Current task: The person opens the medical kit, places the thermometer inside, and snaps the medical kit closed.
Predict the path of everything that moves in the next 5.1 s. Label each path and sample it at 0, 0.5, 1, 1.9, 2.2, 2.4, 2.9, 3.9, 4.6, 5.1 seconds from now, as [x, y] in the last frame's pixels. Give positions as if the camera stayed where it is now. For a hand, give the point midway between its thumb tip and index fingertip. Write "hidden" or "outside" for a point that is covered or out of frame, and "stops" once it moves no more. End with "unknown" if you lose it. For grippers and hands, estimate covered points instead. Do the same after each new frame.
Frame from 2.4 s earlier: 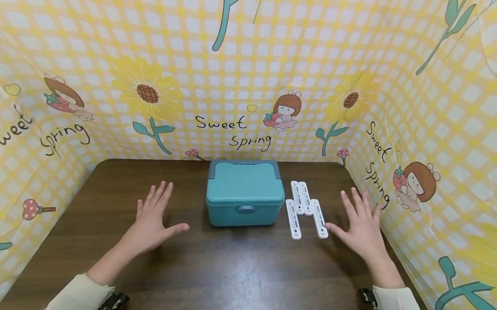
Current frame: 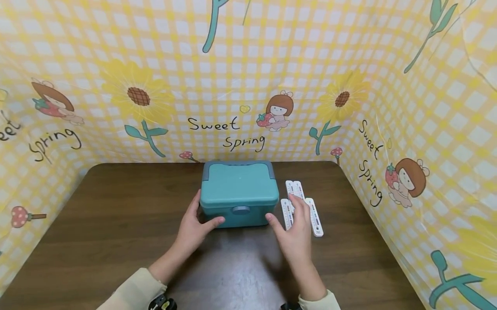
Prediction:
right hand: [269, 203] [254, 207] [243, 212] [233, 211] [232, 211] [232, 210] stops

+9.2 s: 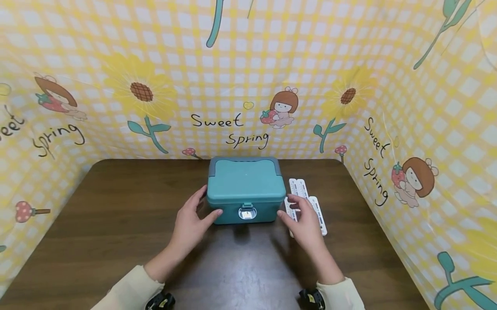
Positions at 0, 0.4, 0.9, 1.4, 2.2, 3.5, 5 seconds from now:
left hand: [207, 197] [206, 196] [206, 195] [203, 198] [202, 183] [204, 156] unknown
right hand: [274, 203] [270, 196] [271, 195] [271, 197] [273, 184] [268, 156] [264, 172]

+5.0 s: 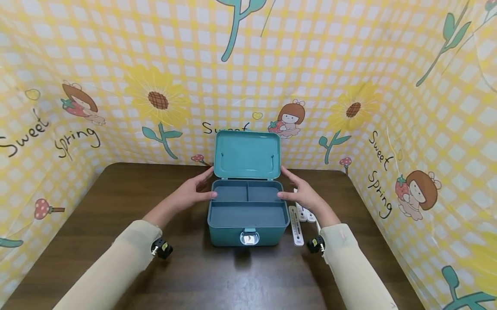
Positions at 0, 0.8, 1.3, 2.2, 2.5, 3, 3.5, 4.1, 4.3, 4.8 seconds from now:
white cased thermometer: [322, 224] [322, 224] [322, 224] [322, 224] [322, 224] [322, 224] [322, 224] [322, 226] [323, 225] [332, 220]
right hand: [270, 179] [271, 185] [271, 186] [300, 209] [311, 217] [315, 228] [315, 235] [315, 240] [318, 239] [328, 233]

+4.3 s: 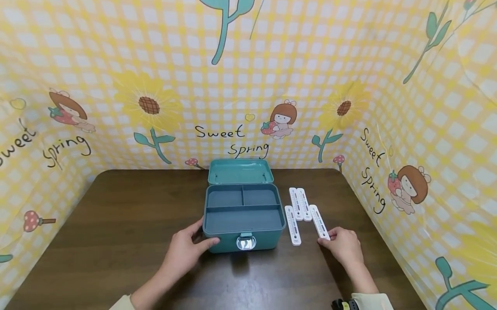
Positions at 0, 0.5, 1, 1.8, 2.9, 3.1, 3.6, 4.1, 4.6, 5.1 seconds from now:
white cased thermometer: [319, 223] [327, 218] [326, 209] [306, 198] [271, 204] [270, 206] [261, 210] [256, 209] [245, 210] [235, 211]
right hand: [315, 238] [325, 231] [327, 222] [312, 206] [281, 203] [279, 205] [270, 205] [266, 206] [255, 207] [246, 210]

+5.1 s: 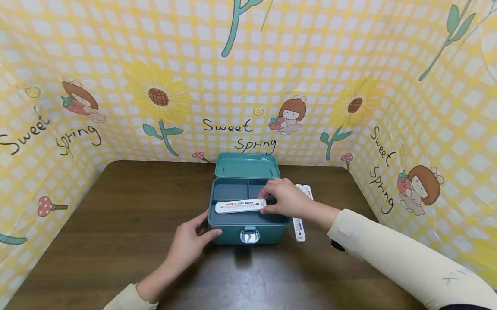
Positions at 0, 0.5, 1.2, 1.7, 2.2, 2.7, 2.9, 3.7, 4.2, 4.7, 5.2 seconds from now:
right hand: [252, 205] [249, 208] [249, 210] [251, 210] [256, 205] [282, 200] [289, 203] [294, 220] [294, 224] [292, 228] [291, 233]

